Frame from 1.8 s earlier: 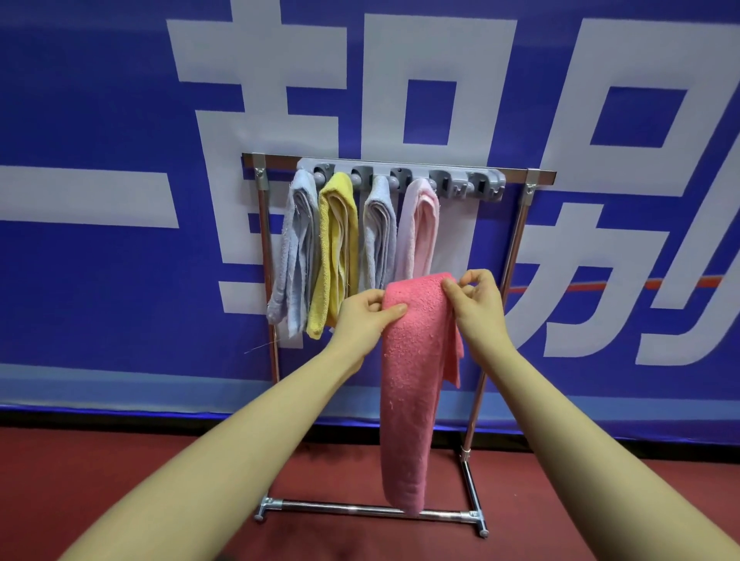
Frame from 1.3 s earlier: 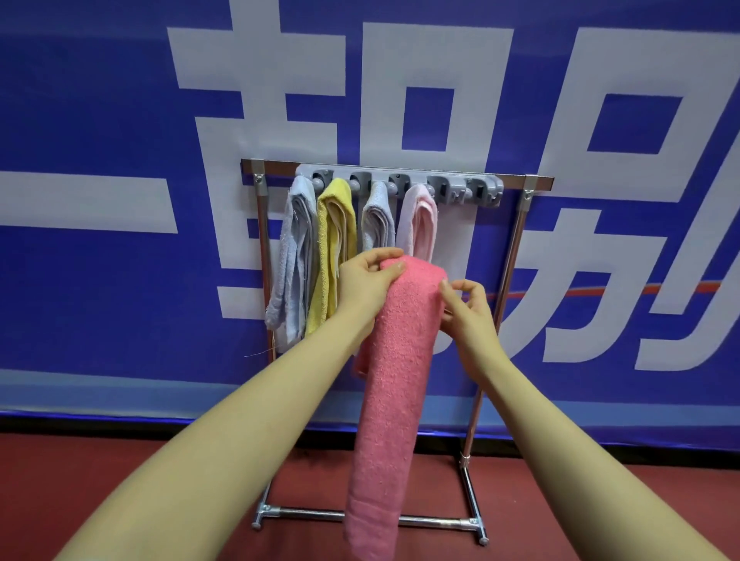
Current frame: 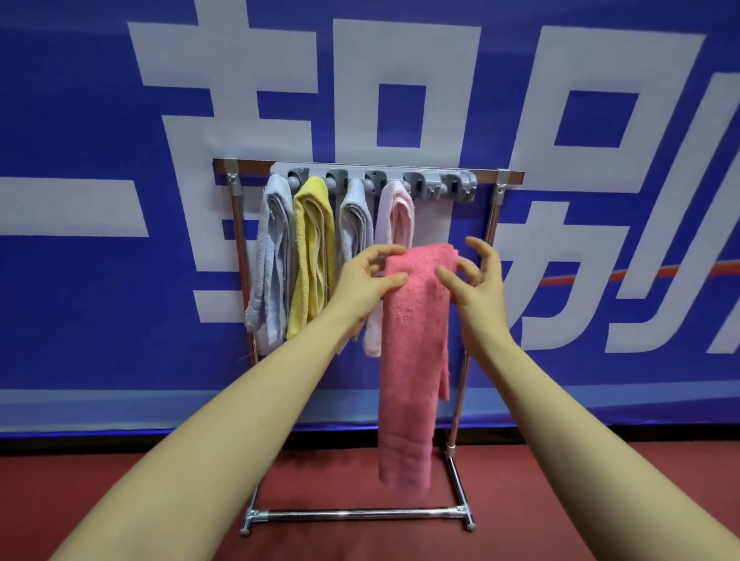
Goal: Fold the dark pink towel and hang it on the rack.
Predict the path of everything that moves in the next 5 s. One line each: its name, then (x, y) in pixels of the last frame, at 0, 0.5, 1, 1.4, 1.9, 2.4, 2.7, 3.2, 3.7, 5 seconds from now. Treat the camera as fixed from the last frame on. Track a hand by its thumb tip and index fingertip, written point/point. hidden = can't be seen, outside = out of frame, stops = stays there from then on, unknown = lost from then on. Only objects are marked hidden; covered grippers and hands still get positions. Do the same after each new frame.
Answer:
dark pink towel: (413, 353) (396, 341) (409, 364) (390, 353) (385, 360) (389, 359) (386, 361) (424, 362) (445, 343) (430, 252)
left hand: (408, 281)/(408, 255) (388, 249)/(384, 219) (389, 279)/(387, 246) (391, 269)/(395, 257) (374, 266)/(378, 246) (382, 265)/(380, 246) (390, 258)/(371, 243) (438, 266)/(433, 238) (454, 248)/(455, 244) (430, 175)/(429, 179)
right hand: (435, 270)/(462, 242) (422, 266)/(437, 249) (426, 271)/(429, 265) (438, 265)/(430, 267) (413, 279)/(422, 253) (421, 273)/(416, 265) (428, 278)/(424, 277) (462, 258)/(430, 270) (468, 237)/(464, 242) (445, 190)/(440, 193)

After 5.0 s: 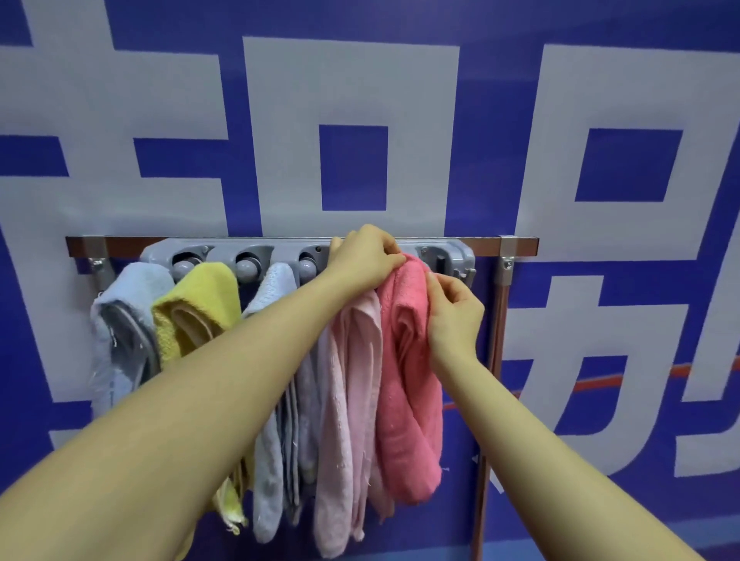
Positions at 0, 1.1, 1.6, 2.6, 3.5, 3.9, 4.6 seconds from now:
dark pink towel: (409, 376) (402, 392) (432, 412) (419, 411) (426, 417) (416, 407) (409, 401)
left hand: (402, 250)/(400, 256) (369, 324)/(371, 313) (395, 336)/(392, 310) (397, 340)/(393, 333) (396, 349)/(387, 356) (401, 364)/(388, 366) (378, 364)/(379, 327)
right hand: (426, 273)/(419, 278) (400, 327)/(412, 319) (446, 310)/(436, 318) (435, 345)/(429, 341) (453, 344)/(448, 335) (441, 345)/(433, 338) (412, 324)/(419, 292)

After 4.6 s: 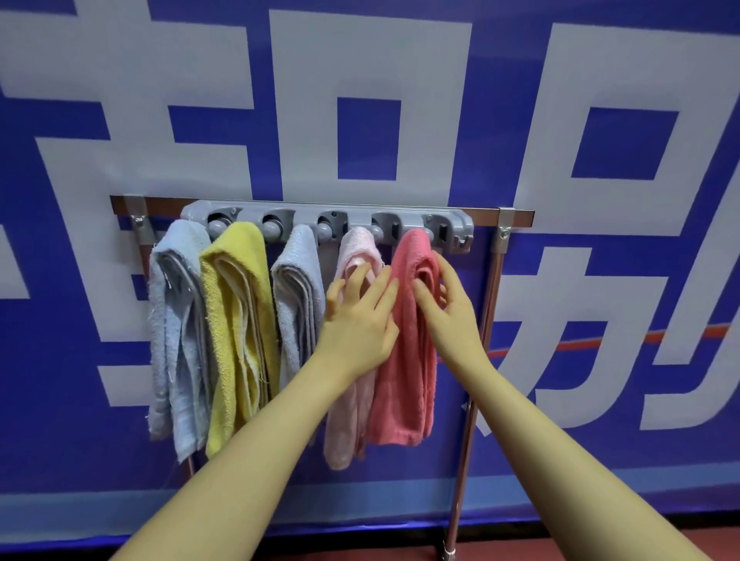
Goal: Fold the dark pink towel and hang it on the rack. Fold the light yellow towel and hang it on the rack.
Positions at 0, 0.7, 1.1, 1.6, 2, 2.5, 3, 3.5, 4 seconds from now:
dark pink towel: (409, 339) (412, 346) (418, 346) (392, 374) stops
left hand: (385, 313)/(386, 283) (398, 410)/(397, 379) (401, 434)/(401, 402) (341, 470)/(341, 436) outside outside outside outside outside
right hand: (414, 280)/(422, 253) (430, 362)/(430, 361) (424, 382)/(423, 366) (387, 434)/(391, 406) outside/(362, 559) outside outside outside outside

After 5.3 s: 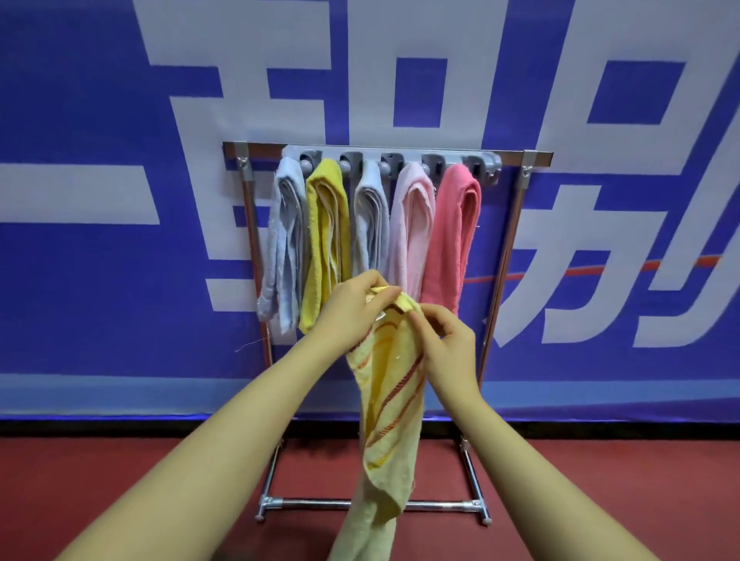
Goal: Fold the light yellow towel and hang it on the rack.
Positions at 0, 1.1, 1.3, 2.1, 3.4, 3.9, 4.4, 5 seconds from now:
light yellow striped towel: (386, 428) (363, 422) (355, 420) (364, 446) (366, 436) (369, 440) (365, 446) (393, 446)
left hand: (397, 287)/(387, 299) (387, 282)/(380, 290) (366, 282)/(361, 288) (337, 331)/(317, 332) (372, 313)/(376, 315) (337, 320)/(339, 323) (362, 318)/(361, 317) (380, 324)/(393, 304)
right hand: (411, 312)/(405, 308) (422, 315)/(420, 321) (411, 324)/(408, 326) (440, 327)/(435, 335) (393, 329)/(389, 324) (414, 321)/(410, 323) (396, 331)/(391, 329) (400, 321)/(393, 316)

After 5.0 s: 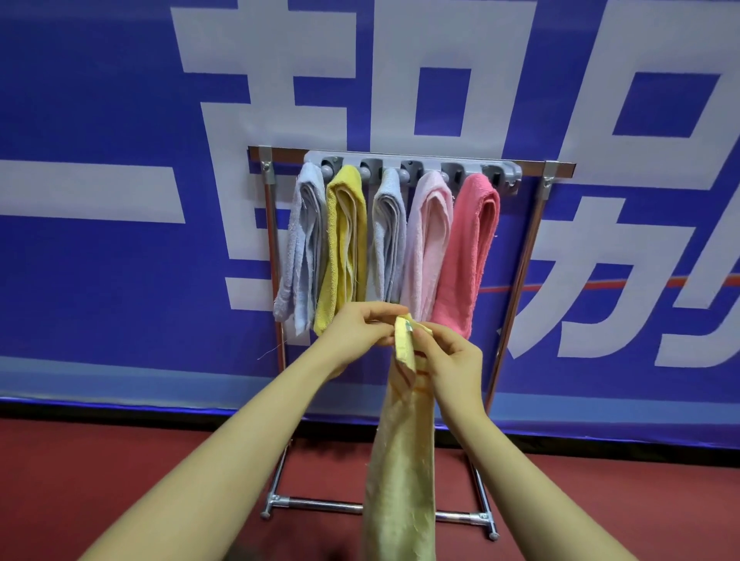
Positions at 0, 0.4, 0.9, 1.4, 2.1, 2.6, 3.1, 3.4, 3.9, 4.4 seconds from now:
light yellow striped towel: (402, 451) (399, 445) (390, 440) (419, 433) (436, 444) (416, 444) (402, 432) (399, 427) (399, 427) (405, 429)
left hand: (394, 330)/(407, 311) (405, 318)/(405, 316) (402, 313)/(397, 313) (396, 330)/(376, 345) (444, 357)/(439, 343) (385, 327)/(385, 326) (380, 299)/(380, 298) (369, 290)/(372, 289) (366, 300)/(362, 300) (370, 307)/(373, 292)
right hand: (414, 328)/(407, 323) (423, 322)/(409, 317) (419, 316)/(411, 312) (458, 304)/(449, 311) (470, 302)/(461, 303) (476, 310)/(465, 308) (474, 299)/(467, 299) (459, 309)/(456, 298) (464, 296)/(455, 293) (472, 294)/(463, 298)

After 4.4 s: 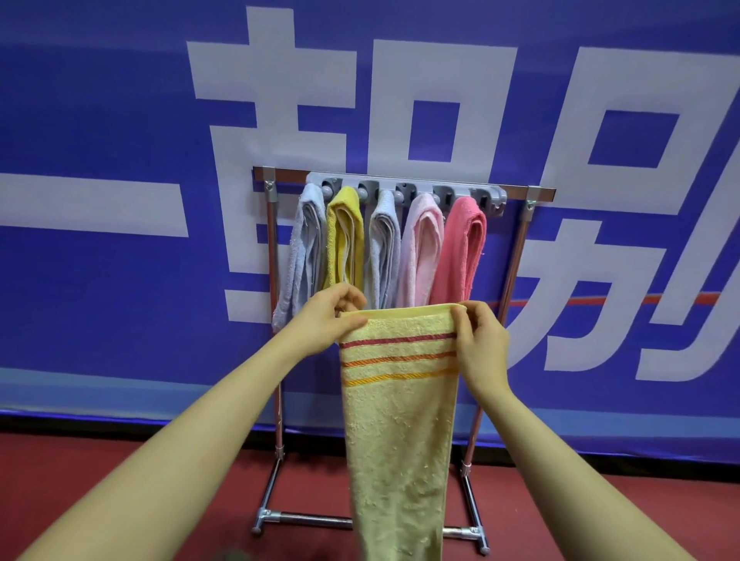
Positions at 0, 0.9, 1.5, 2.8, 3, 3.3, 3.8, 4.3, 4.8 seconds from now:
light yellow striped towel: (399, 430) (412, 440) (389, 435) (396, 415) (392, 411) (405, 411) (393, 404) (371, 389) (396, 397)
left hand: (367, 317)/(370, 303) (389, 342)/(399, 329) (412, 315)/(411, 312) (408, 285)/(404, 276) (403, 291)/(393, 278) (396, 333)/(395, 327) (397, 309)/(390, 303) (379, 256)/(369, 254) (370, 261)/(377, 276)
right hand: (460, 306)/(452, 309) (439, 321)/(433, 319) (416, 315)/(410, 311) (437, 290)/(431, 283) (433, 283)/(432, 273) (435, 273)/(434, 271) (457, 273)/(456, 273) (414, 305)/(389, 327) (412, 310)/(409, 322)

